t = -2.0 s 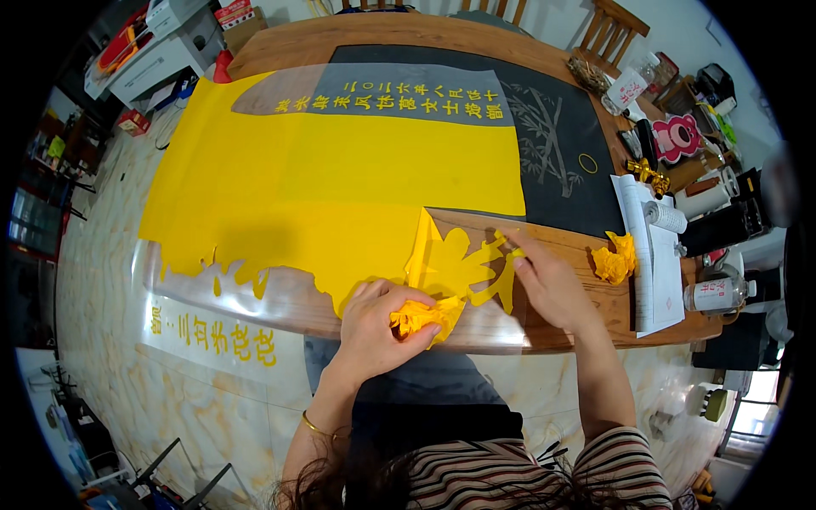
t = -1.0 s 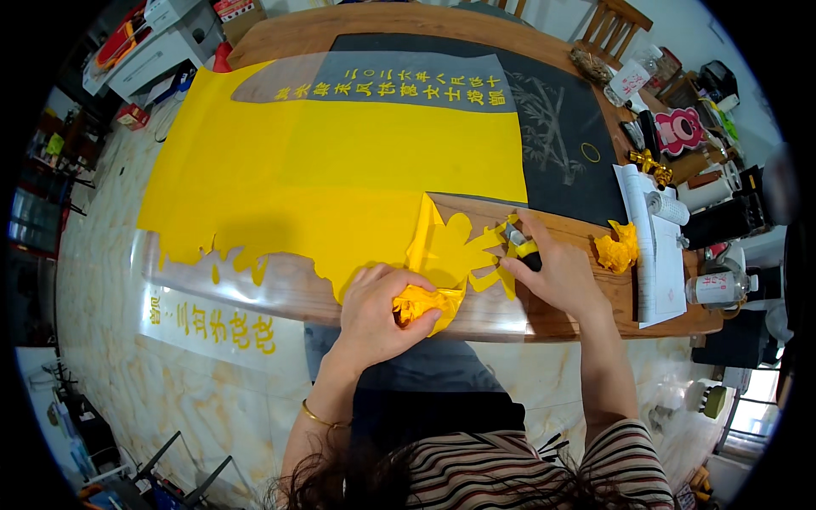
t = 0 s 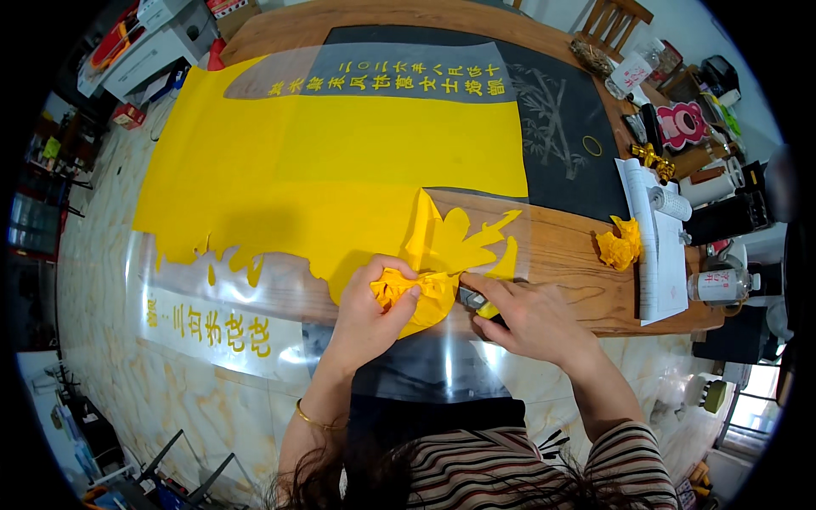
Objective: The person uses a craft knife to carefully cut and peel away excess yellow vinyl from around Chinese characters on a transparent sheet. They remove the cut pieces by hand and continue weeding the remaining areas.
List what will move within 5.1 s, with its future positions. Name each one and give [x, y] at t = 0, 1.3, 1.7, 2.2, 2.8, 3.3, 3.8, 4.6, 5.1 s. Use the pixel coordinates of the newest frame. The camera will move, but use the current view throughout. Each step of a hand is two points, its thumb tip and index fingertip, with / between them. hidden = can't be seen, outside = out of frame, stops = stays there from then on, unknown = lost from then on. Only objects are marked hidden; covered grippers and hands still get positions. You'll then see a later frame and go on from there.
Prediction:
yellow and black craft knife: [487, 310] [487, 307] [466, 241] [505, 187] [438, 204] [543, 270] [528, 299] [525, 299] [514, 284]
crumpled strip of excess yellow vinyl: [411, 293] [337, 253] [341, 252] [348, 254] [344, 255] [344, 257] [352, 257] stops
left hand: [413, 292]/[407, 277] [289, 245]/[282, 234] [300, 242]/[289, 230] [307, 242]/[296, 232] [307, 242]/[298, 228] [311, 244]/[302, 231] [310, 246]/[299, 234] [316, 247]/[304, 234] [323, 246]/[310, 232]
right hand: [477, 320]/[472, 279] [479, 316]/[476, 266] [456, 253]/[453, 223] [472, 189]/[479, 190] [420, 219]/[428, 206] [526, 278]/[531, 243] [522, 311]/[520, 286] [516, 309]/[518, 286] [516, 295]/[507, 268]

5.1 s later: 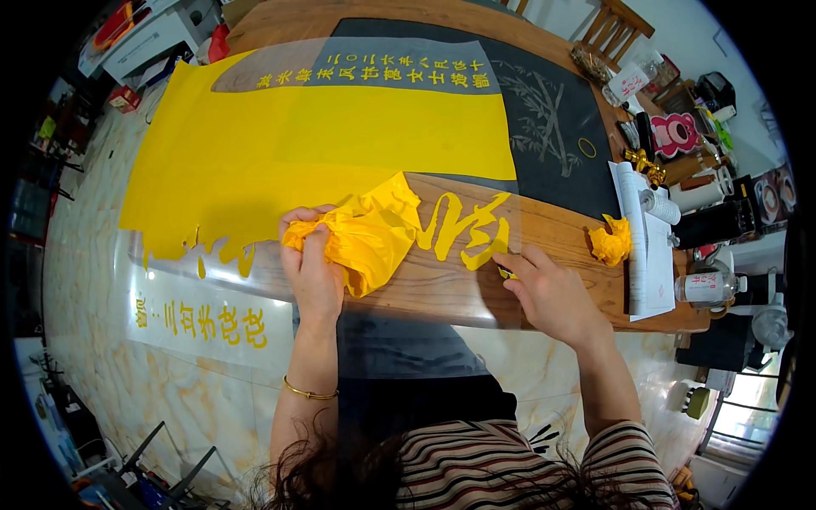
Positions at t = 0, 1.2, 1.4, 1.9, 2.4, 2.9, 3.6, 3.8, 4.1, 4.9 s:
yellow and black craft knife: [507, 274] [447, 208] [447, 209] [446, 208] [450, 204] [491, 210] stops
crumpled strip of excess yellow vinyl: [351, 242] [335, 241] [335, 244] [189, 257] [230, 218] [280, 172] [284, 206] [270, 219] [260, 230] [272, 237]
transparent sheet with yellow vinyl lettering: [324, 170] [319, 171] [321, 171] [301, 172] [301, 172] [319, 163] [325, 162] stops
left hand: [319, 228]/[307, 213] [289, 228]/[280, 217] [273, 229]/[266, 221] [148, 238]/[141, 227] [194, 217]/[204, 162] [264, 195]/[234, 143] [353, 254]/[353, 251] [332, 226]/[321, 225] [346, 170]/[329, 172] [265, 209]/[254, 210]
right hand: [509, 286]/[501, 259] [429, 229]/[432, 176] [427, 233]/[430, 178] [425, 232]/[432, 179] [428, 230]/[434, 176] [466, 232]/[475, 181] [468, 232]/[476, 186] unknown

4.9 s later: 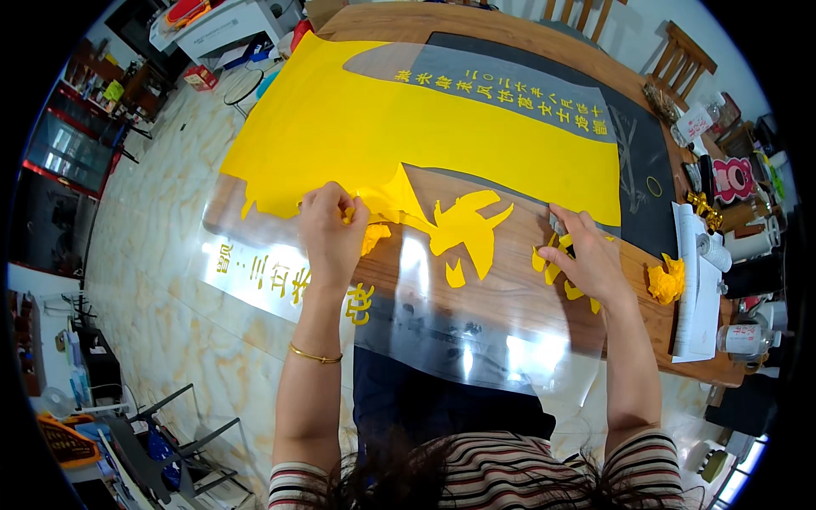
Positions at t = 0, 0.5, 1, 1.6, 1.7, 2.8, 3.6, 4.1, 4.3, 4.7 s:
yellow and black craft knife: [565, 240] [525, 257] [509, 274] [505, 273] [505, 274] [448, 196] [491, 247] stops
crumpled strip of excess yellow vinyl: [360, 227] [336, 232] [342, 229] stops
left hand: [358, 200]/[348, 199] [386, 220]/[376, 198] [464, 297]/[472, 279] stops
right hand: [542, 253]/[555, 209] [522, 268]/[517, 244] [508, 287]/[502, 263] [504, 286]/[500, 261] [503, 287]/[500, 261] [450, 202]/[431, 185] [493, 257]/[485, 236] stops

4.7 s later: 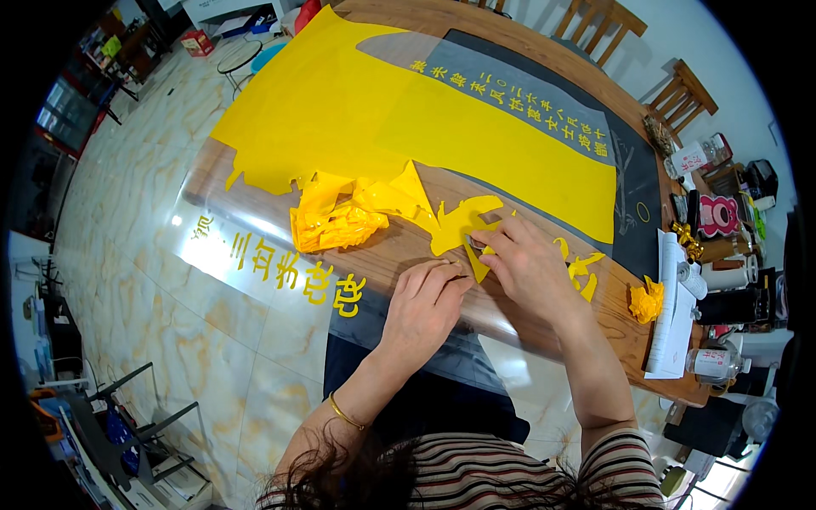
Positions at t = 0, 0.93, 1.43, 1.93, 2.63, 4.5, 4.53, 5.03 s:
yellow and black craft knife: [488, 250] [486, 229] [434, 190] [485, 246] [482, 249] [472, 242] [472, 238] hidden
right hand: [486, 259]/[481, 238] [485, 235]/[473, 211] [438, 197]/[427, 176] [482, 258]/[470, 234] [480, 258]/[472, 234] [471, 251]/[458, 230] [471, 249]/[458, 229] [434, 214]/[418, 190]

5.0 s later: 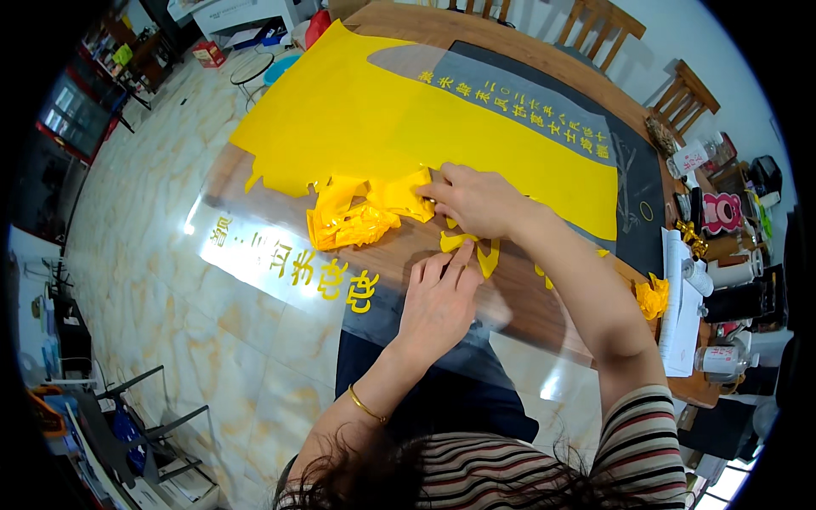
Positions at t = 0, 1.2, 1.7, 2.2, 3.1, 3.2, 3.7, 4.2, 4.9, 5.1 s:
yellow and black craft knife: hidden [497, 229] [490, 231] [488, 221] [449, 203] [466, 209] [473, 217] [514, 193] hidden hidden
crumpled strip of excess yellow vinyl: [351, 214] [351, 214] [351, 214] [351, 214] [351, 214] [359, 211] [381, 173] [418, 161] hidden hidden
left hand: [462, 294]/[473, 278] [461, 260]/[469, 241] [462, 261]/[471, 241] [462, 259]/[470, 240] [406, 242]/[400, 211] [382, 224]/[361, 187] [404, 162]/[393, 163] [435, 154]/[425, 151] [460, 150]/[438, 136] [452, 152]/[428, 140]
right hand: [440, 215]/[425, 193] [494, 239]/[491, 220] [491, 237]/[483, 212] [493, 229]/[481, 210] [434, 214]/[435, 184] [448, 216]/[454, 186] [459, 227]/[462, 189] [509, 205]/[499, 171] [417, 188]/[416, 170] [408, 187]/[407, 169]

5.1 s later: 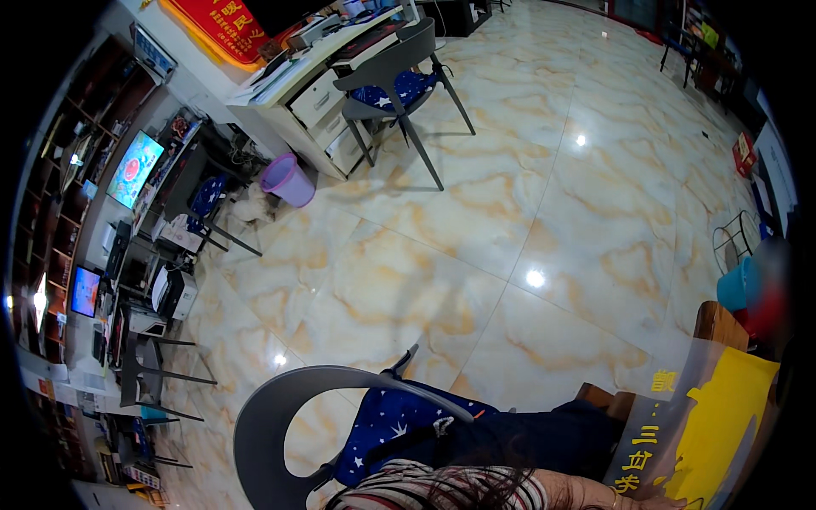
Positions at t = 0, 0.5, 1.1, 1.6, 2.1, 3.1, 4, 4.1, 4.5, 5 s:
right hand: [657, 484]/[668, 480] [657, 483]/[668, 478] [656, 485]/[667, 479] [656, 486]/[668, 481] [657, 488]/[668, 482] [658, 489]/[670, 483] [658, 495]/[671, 489] [658, 496]/[671, 490] [658, 500]/[672, 494] outside

